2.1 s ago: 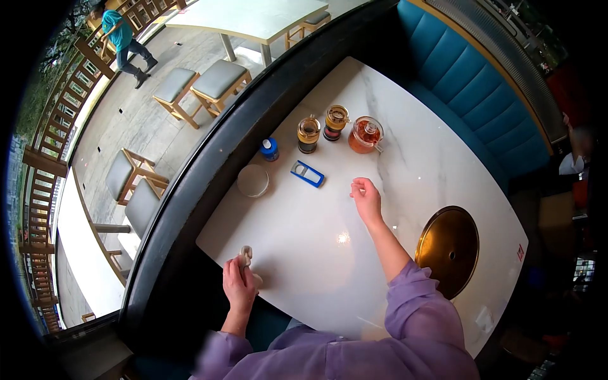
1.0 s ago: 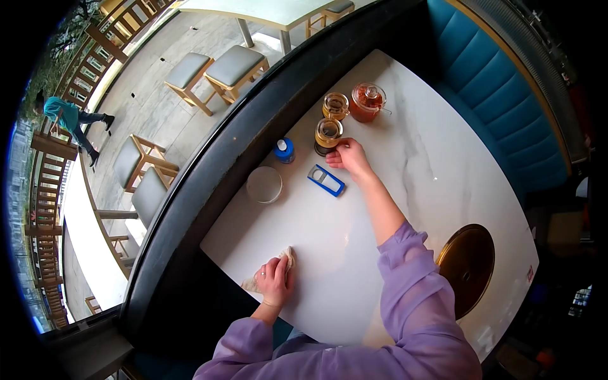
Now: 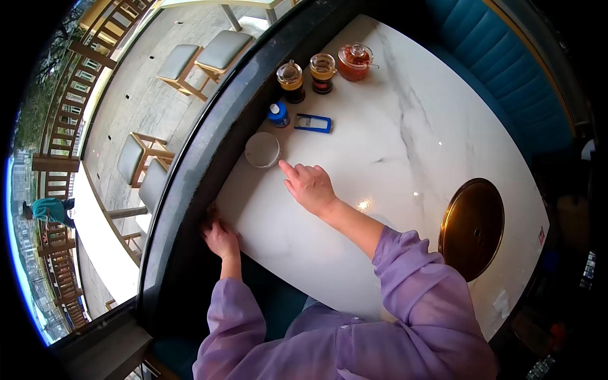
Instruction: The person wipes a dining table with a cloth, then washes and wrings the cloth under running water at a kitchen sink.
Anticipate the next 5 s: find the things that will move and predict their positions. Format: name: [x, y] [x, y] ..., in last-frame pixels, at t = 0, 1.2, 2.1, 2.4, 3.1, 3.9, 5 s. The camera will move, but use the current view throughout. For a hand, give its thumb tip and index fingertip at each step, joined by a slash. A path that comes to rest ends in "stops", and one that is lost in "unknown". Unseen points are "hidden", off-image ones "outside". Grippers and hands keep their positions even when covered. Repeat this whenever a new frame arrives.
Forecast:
beige cleaning cloth: [211, 217] [438, 306] [472, 353] [485, 358] [490, 355] [485, 349] outside
white tissue pack: [501, 303] [501, 303] [501, 303] [501, 303] [503, 308] [441, 305] hidden
left hand: [222, 222]/[215, 208] [437, 311]/[450, 299] [472, 353]/[479, 349] [489, 358]/[490, 354] [495, 317]/[497, 314] [458, 277]/[464, 266] [493, 374]/[493, 374]
right hand: [289, 181]/[283, 163] [446, 344]/[447, 340] [462, 364]/[463, 362] [488, 357]/[486, 353] [495, 353]/[492, 351] [491, 345]/[486, 344] outside

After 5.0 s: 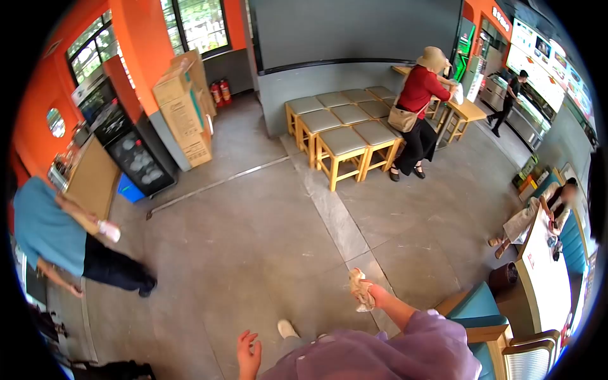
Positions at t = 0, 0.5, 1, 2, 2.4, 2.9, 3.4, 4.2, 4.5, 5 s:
beige cleaning cloth: [360, 289] [348, 241] [305, 167] [430, 197] [470, 187] [508, 169] [517, 157] [515, 128] [510, 116] [504, 101]
left hand: [258, 343]/[256, 336] [219, 185]/[218, 179] [236, 155]/[237, 152] [419, 124]/[421, 123] [477, 124]/[479, 125] [491, 120]/[491, 121] [509, 115]/[509, 115] [508, 103]/[508, 104] [507, 102]/[508, 103] [497, 94]/[497, 95]
right hand: [362, 282]/[354, 285] [349, 233]/[345, 235] [307, 161]/[303, 166] [436, 199]/[433, 196] [472, 186]/[470, 184] [510, 168]/[508, 167] [517, 157]/[515, 156] [515, 128]/[514, 128] [514, 127]/[513, 126] [504, 101]/[504, 102]

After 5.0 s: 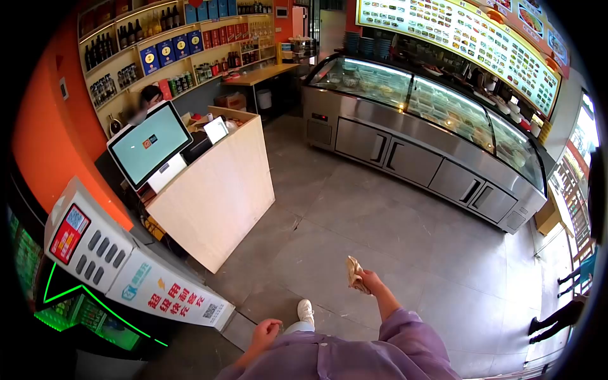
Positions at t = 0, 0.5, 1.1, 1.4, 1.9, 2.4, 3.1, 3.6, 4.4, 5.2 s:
beige cleaning cloth: [356, 275] [317, 169] [293, 111] [290, 107] [279, 86] [306, 90] [322, 70] [338, 71] [356, 65] [361, 53]
left hand: [277, 326]/[279, 323] [299, 163]/[300, 161] [275, 92]/[276, 91] [272, 74]/[273, 73] [259, 75]/[259, 75] [288, 59]/[289, 59] [310, 56]/[311, 56] [331, 52]/[332, 53] [348, 48]/[348, 48] [360, 51]/[360, 51]
right hand: [357, 270]/[353, 276] [378, 224]/[373, 227] [292, 108]/[294, 113] [288, 105]/[286, 107] [279, 85]/[278, 87] [310, 90]/[308, 90] [324, 68]/[322, 69] [340, 70]/[339, 71] [358, 65]/[356, 65] [362, 53]/[360, 54]

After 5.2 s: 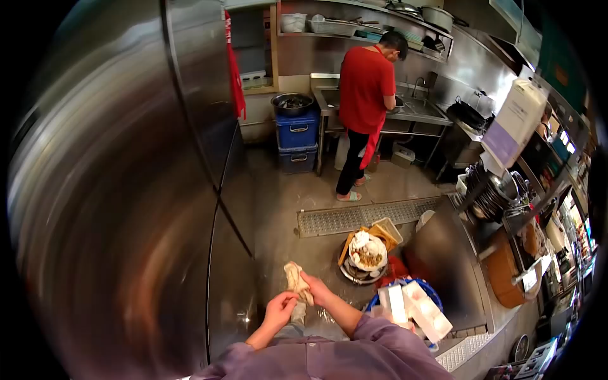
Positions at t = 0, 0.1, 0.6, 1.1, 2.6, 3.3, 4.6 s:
beige cleaning cloth: [297, 282] [309, 265] [350, 206] [299, 109] [317, 77] [339, 83] [349, 91]
small metal faucet handle: hidden hidden hidden [333, 64] [339, 83] stops
left hand: [295, 300]/[297, 297] [300, 261]/[303, 258] [325, 179]/[326, 181] [296, 106]/[295, 109] [317, 75]/[317, 76] [339, 79]/[340, 80] [352, 89]/[352, 89]
right hand: [302, 271]/[292, 276] [313, 254]/[303, 259] [357, 197]/[349, 199] [300, 106]/[299, 108] [338, 86]/[340, 82] [344, 82]/[344, 85] [350, 90]/[352, 94]

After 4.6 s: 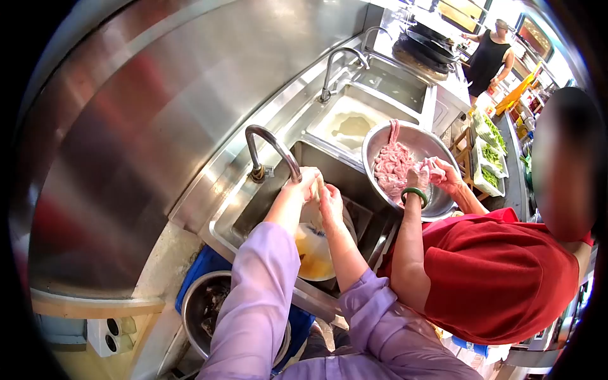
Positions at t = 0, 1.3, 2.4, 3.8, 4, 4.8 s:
beige cleaning cloth: [315, 188] [304, 206] [290, 204] [294, 204] [304, 202] [295, 198]
left hand: [316, 172]/[319, 176] [297, 169]/[306, 178] [287, 176]/[279, 171] [289, 193]/[284, 178] [297, 184]/[293, 183] [268, 171]/[270, 171]
right hand: [321, 188]/[325, 186] [306, 169]/[308, 181] [287, 179]/[286, 185] [285, 174]/[287, 181] [300, 170]/[297, 174] [326, 182]/[317, 185]

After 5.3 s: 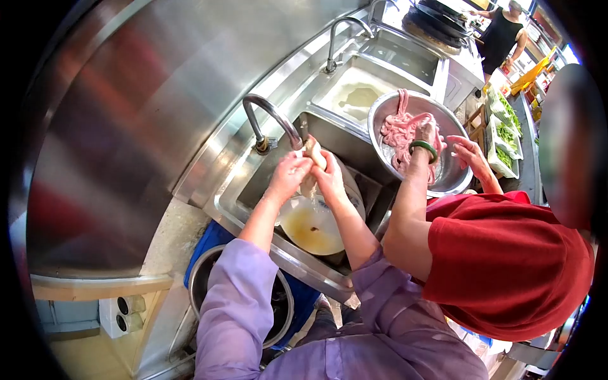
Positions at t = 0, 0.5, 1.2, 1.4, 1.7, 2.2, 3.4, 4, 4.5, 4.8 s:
beige cleaning cloth: [312, 163] [285, 161] [310, 177] [323, 179] [323, 172] [295, 183] [296, 164] [298, 165] [304, 157] [299, 163]
left hand: [309, 165]/[308, 156] [282, 154]/[290, 153] [313, 157]/[317, 158] [329, 158]/[332, 160] [325, 154]/[325, 156] [284, 147]/[295, 152] [293, 165]/[303, 159] [287, 154]/[296, 149] [276, 156]/[305, 158] [285, 150]/[312, 157]
right hand: [311, 163]/[315, 150] [289, 141]/[295, 141] [328, 158]/[322, 161] [340, 172]/[338, 171] [341, 165]/[336, 169] [297, 141]/[303, 148] [303, 146]/[313, 147] [300, 141]/[307, 141] [315, 141]/[320, 146] [284, 169]/[292, 162]

